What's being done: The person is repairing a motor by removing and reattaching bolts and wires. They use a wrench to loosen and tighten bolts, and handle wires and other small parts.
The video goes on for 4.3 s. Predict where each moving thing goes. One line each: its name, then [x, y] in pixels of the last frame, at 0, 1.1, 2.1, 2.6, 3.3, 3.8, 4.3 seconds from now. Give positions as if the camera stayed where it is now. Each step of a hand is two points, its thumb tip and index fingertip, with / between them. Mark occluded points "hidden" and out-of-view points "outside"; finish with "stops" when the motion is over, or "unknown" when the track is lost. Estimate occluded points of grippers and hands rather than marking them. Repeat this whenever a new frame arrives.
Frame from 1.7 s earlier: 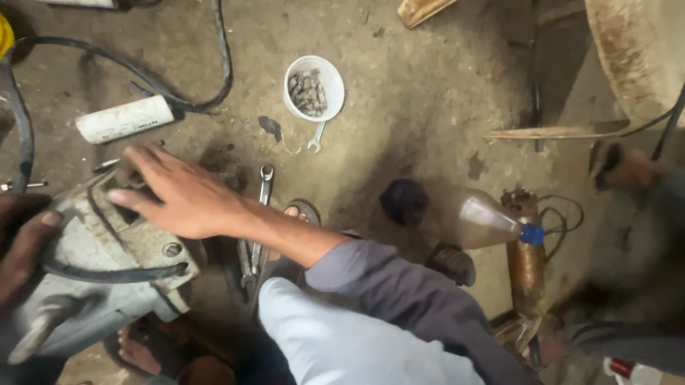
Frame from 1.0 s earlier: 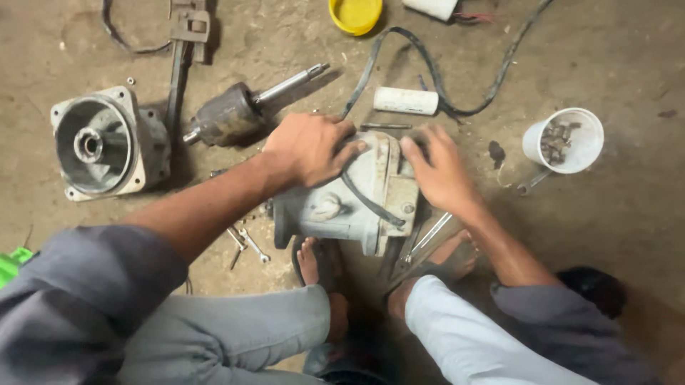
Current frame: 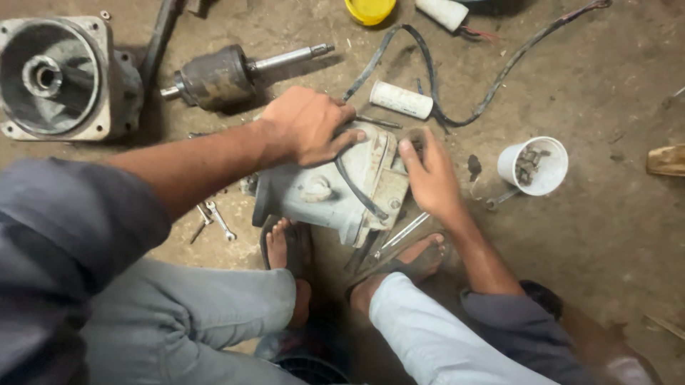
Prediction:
left hand: [361, 137]/[345, 121] [361, 139]/[342, 126] [329, 123]/[330, 107] unknown
right hand: [405, 140]/[411, 131] [401, 141]/[403, 138] [369, 120]/[379, 110] [364, 111]/[376, 102] [360, 124]/[365, 119] [357, 134]/[366, 121] [356, 131]/[366, 120]

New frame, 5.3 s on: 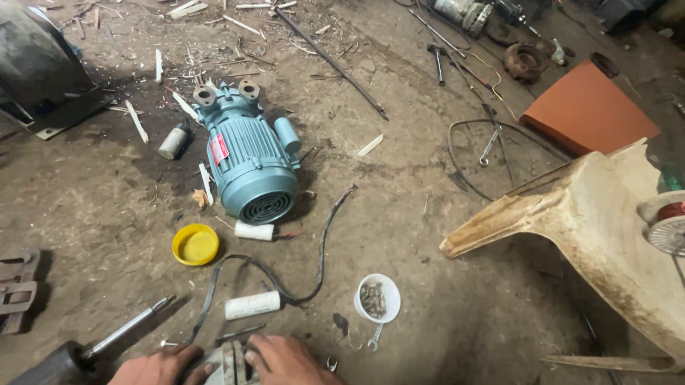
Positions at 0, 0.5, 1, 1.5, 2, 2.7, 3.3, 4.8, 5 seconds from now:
left hand: [206, 369]/[198, 349] [202, 371]/[195, 348] [203, 371]/[193, 355] [201, 371]/[192, 351] [208, 380]/[191, 369] [190, 378]/[182, 367] [193, 379]/[184, 356] outside/[177, 376] outside/[176, 378]
right hand: [249, 356]/[251, 347] [249, 358]/[256, 339] [246, 352]/[258, 355] [249, 361]/[252, 350] [249, 353]/[260, 357] [247, 356]/[254, 341] [239, 361]/[244, 355] [234, 355]/[246, 368] [242, 353]/[251, 354]

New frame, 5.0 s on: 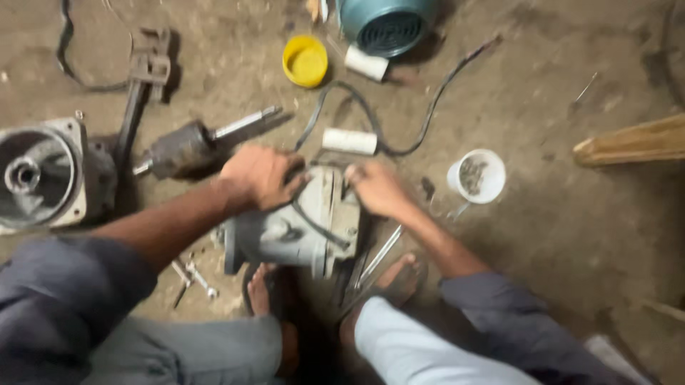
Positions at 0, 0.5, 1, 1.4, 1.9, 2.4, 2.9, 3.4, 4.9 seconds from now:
hammer with thin metal handle: hidden hidden [360, 267] [372, 242] [382, 181] [351, 200] [350, 150] [362, 143] [349, 125]
left hand: [309, 178]/[299, 166] [306, 174]/[296, 163] [307, 175]/[296, 163] [305, 177]/[295, 165] [329, 171]/[330, 162] [323, 171]/[327, 160] [322, 200]/[331, 156] [323, 200]/[332, 157] [343, 157]/[344, 144]
right hand: [351, 168]/[356, 173] [394, 223]/[407, 228] [354, 261]/[370, 259] [363, 234]/[383, 220] [385, 175]/[379, 172] [344, 202]/[340, 193] [340, 96]/[343, 121] [358, 98]/[360, 117] [335, 68]/[338, 88]

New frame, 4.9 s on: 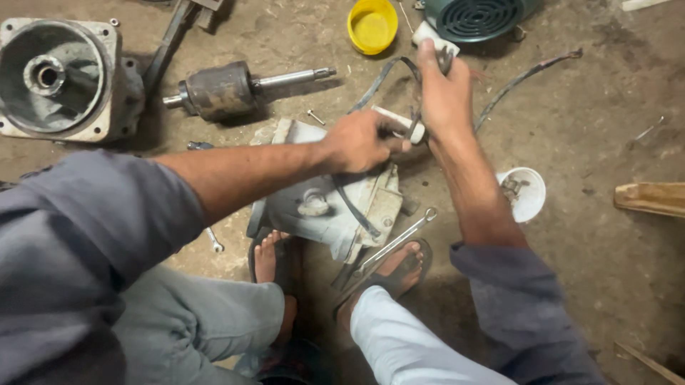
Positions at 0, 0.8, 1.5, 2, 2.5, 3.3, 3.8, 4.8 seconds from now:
hammer with thin metal handle: [418, 115] [425, 129] [422, 128] [435, 192] [426, 170] [433, 188] [411, 218] [422, 207]
left hand: [405, 150]/[406, 136] [374, 202]/[396, 157] [386, 193]/[402, 146] [375, 198]/[399, 157] [377, 198]/[403, 156] [378, 197]/[404, 150] [374, 197]/[403, 150] [377, 200]/[403, 165]
right hand: [426, 46]/[418, 70] [423, 85]/[450, 98] [442, 68]/[435, 83] [454, 181]/[437, 183] [436, 146]/[439, 139] [453, 172]/[438, 177] [422, 190]/[416, 191] [439, 199]/[429, 198]

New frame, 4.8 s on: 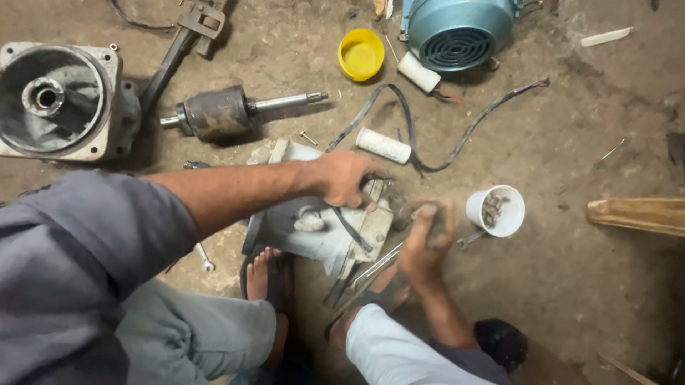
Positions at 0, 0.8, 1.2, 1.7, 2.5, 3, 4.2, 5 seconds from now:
hammer with thin metal handle: [412, 216] [415, 178] [421, 154] [414, 220] [403, 162] [420, 173] [409, 208] [407, 173]
left hand: [370, 211]/[393, 177] [374, 205]/[387, 172] [365, 215]/[380, 174] [364, 211]/[387, 177] [367, 213]/[374, 191] [361, 223]/[377, 179] [360, 224]/[377, 178] [378, 243]/[370, 180]
right hand: [428, 208]/[419, 207] [430, 148]/[421, 148] [454, 103]/[438, 126] [436, 199]/[416, 212] [412, 106]/[405, 128] [440, 125]/[428, 154] [396, 185]/[394, 186] [445, 133]/[416, 158]

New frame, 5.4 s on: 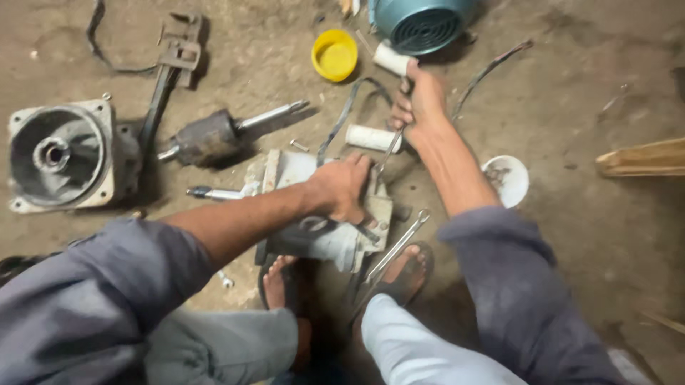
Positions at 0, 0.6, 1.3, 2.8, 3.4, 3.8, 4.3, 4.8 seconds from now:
hammer with thin metal handle: [394, 139] [399, 176] [386, 177] [434, 147] [403, 168] [399, 193] [397, 175] [385, 144]
left hand: [368, 228]/[366, 165] [365, 229]/[370, 166] [366, 229]/[358, 172] [359, 222]/[361, 162] [360, 226]/[358, 170] [360, 226]/[360, 167] [370, 226]/[362, 164] [359, 215]/[358, 163]
right hand: [412, 53]/[408, 83] [444, 141]/[423, 165] [403, 151]/[392, 172] [495, 86]/[469, 115] [443, 125]/[424, 153] [419, 165]/[406, 189] [421, 139]/[400, 165] [405, 81]/[398, 95]

